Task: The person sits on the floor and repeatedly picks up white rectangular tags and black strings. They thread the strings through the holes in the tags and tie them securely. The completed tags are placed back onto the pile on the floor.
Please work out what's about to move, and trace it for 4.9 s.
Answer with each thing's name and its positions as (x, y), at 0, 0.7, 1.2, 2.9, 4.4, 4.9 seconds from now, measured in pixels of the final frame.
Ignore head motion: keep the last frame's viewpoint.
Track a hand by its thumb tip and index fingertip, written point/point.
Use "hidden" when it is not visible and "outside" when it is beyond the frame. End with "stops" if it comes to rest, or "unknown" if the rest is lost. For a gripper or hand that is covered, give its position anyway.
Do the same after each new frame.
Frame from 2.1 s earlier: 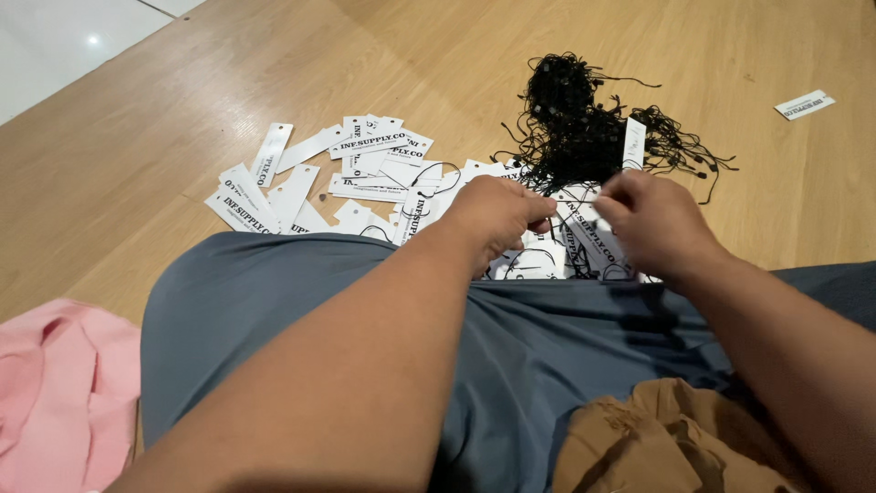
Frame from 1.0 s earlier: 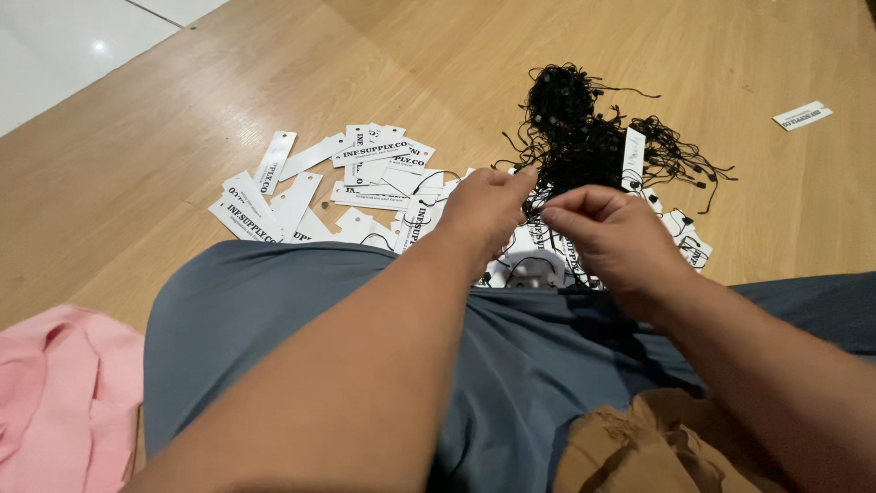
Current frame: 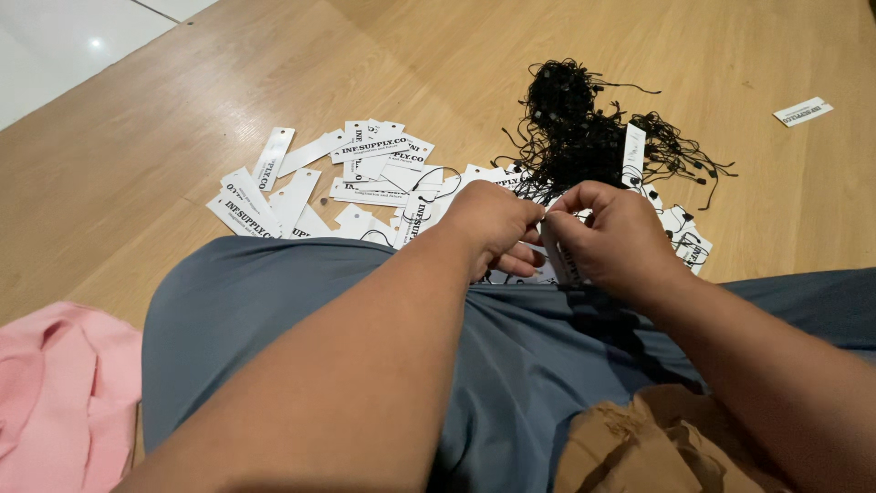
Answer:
white printed tag: (558, 251) (560, 236) (566, 235) (492, 250) (505, 251) (521, 244)
black tag string: (543, 215) (545, 210) (548, 208) (527, 206) (534, 213) (543, 210)
left hand: (546, 214)/(537, 221) (535, 198)/(541, 208) (546, 194)/(552, 198) (472, 251)/(484, 219) (530, 183)/(530, 213) (535, 186)/(538, 202)
right hand: (556, 223)/(552, 223) (560, 209)/(557, 207) (559, 202)/(556, 200) (572, 184)/(577, 187) (545, 224)/(548, 225) (553, 221)/(554, 220)

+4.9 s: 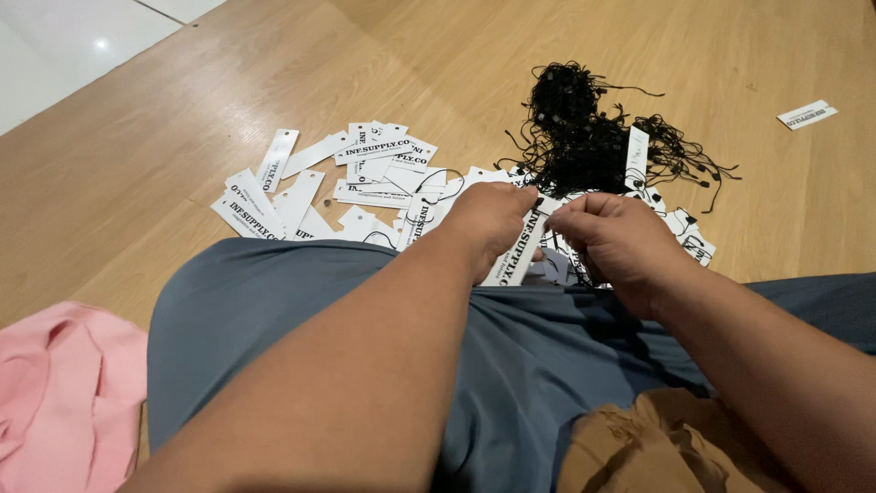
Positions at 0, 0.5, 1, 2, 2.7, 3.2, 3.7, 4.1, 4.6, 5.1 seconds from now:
white printed tag: (521, 246) (531, 234) (554, 209) (549, 213) (516, 260) (524, 236) (518, 258) (518, 248) stops
black tag string: (543, 212) (553, 196) (555, 208) (551, 207) (549, 201) (547, 197) (548, 213) (542, 206) stops
left hand: (535, 189)/(539, 204) (540, 194)/(536, 197) (558, 221)/(556, 218) (558, 189)/(549, 211) (553, 200)/(554, 221) (537, 181)/(542, 192) (552, 193)/(555, 225) (537, 192)/(524, 208) (530, 186)/(522, 202) (541, 194)/(524, 199)
right hand: (554, 223)/(555, 223) (566, 211)/(565, 212) (555, 201)/(567, 210) (553, 196)/(563, 208) (540, 212)/(546, 225) (551, 219)/(552, 219) (546, 216)/(552, 223) (550, 221)/(554, 224) (542, 222)/(544, 225) (541, 220)/(544, 220)

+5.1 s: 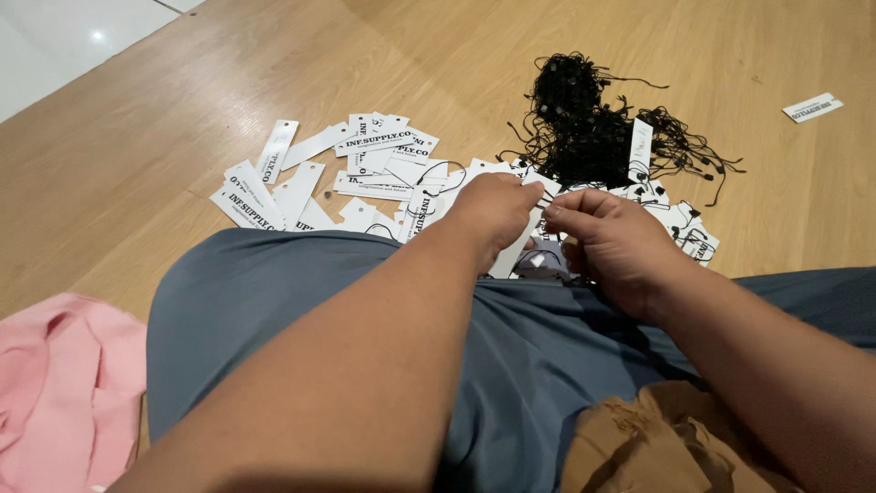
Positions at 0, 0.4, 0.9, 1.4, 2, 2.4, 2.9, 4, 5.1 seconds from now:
white printed tag: (517, 238) (512, 242) (547, 243) (591, 232) hidden hidden hidden hidden hidden
black tag string: (543, 200) (538, 206) (561, 206) (576, 207) hidden hidden hidden hidden hidden
black tag string: hidden hidden hidden hidden hidden hidden (542, 230) (562, 207) (526, 146)
left hand: (544, 186)/(527, 192) (534, 188)/(515, 191) (545, 196)/(532, 211) (487, 229)/(494, 233) (522, 254)/(514, 254) (519, 223)/(519, 231) (489, 213)/(495, 221) (551, 194)/(557, 197) (484, 139)/(497, 141)
right hand: (544, 213)/(548, 212) (549, 211)/(550, 216) (564, 217)/(573, 210) (608, 220)/(611, 202) (543, 255)/(539, 238) (555, 243)/(548, 222) (548, 240)/(548, 235) (569, 189)/(564, 192) (605, 169)/(596, 168)

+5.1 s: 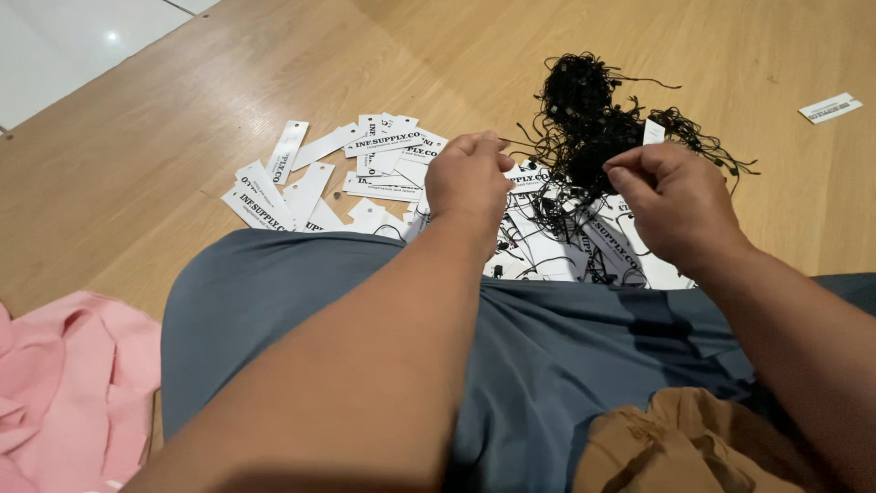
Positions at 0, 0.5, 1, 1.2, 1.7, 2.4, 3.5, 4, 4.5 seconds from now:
white printed tag: hidden hidden hidden hidden hidden (509, 258) (542, 219) (566, 222) (570, 226)
black tag string: (537, 148) (537, 188) (558, 222) (554, 227) (535, 250) (533, 242) (610, 199) (568, 193) (570, 196)
left hand: (494, 141)/(508, 143) (527, 185)/(522, 203) (561, 220)/(550, 241) (536, 218)/(535, 237) (509, 210)/(508, 227) (544, 217)/(522, 221) (526, 187)/(534, 184) (558, 193)/(564, 181) (566, 197)/(570, 202)
right hand: (616, 171)/(607, 170) (672, 167)/(670, 176) (545, 229)/(536, 221) (568, 224)/(557, 224) (555, 249)/(548, 254) (543, 245)/(536, 243) (629, 196)/(621, 198) (578, 196)/(571, 196) (579, 198)/(574, 201)

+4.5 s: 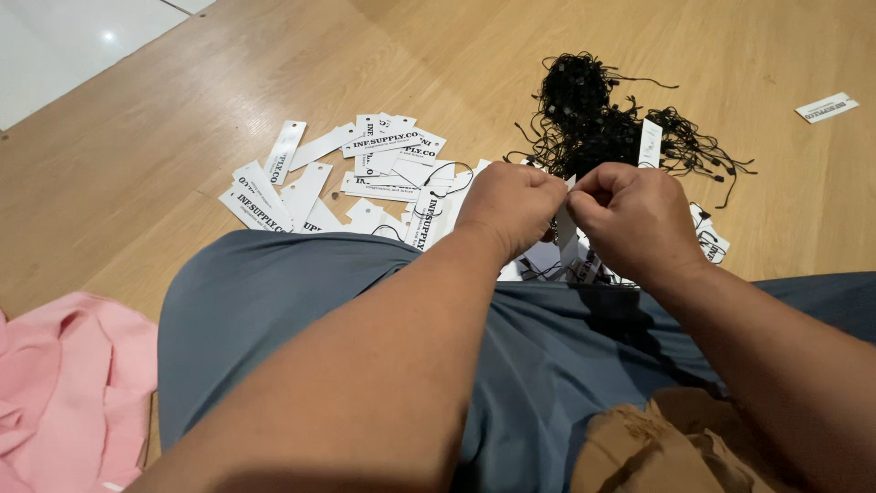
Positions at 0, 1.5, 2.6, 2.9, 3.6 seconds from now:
white printed tag: (568, 223) (562, 235) (530, 232) (524, 249) (523, 245)
black tag string: (568, 193) (576, 166) (561, 195) (558, 197) (553, 202)
left hand: (564, 195)/(568, 200) (579, 169)/(563, 173) (561, 171)/(552, 187) (602, 176)/(578, 193) (549, 194)/(536, 192)
right hand: (577, 195)/(572, 199) (567, 181)/(571, 191) (564, 188)/(568, 190) (566, 200)/(570, 194) (554, 206)/(553, 207)

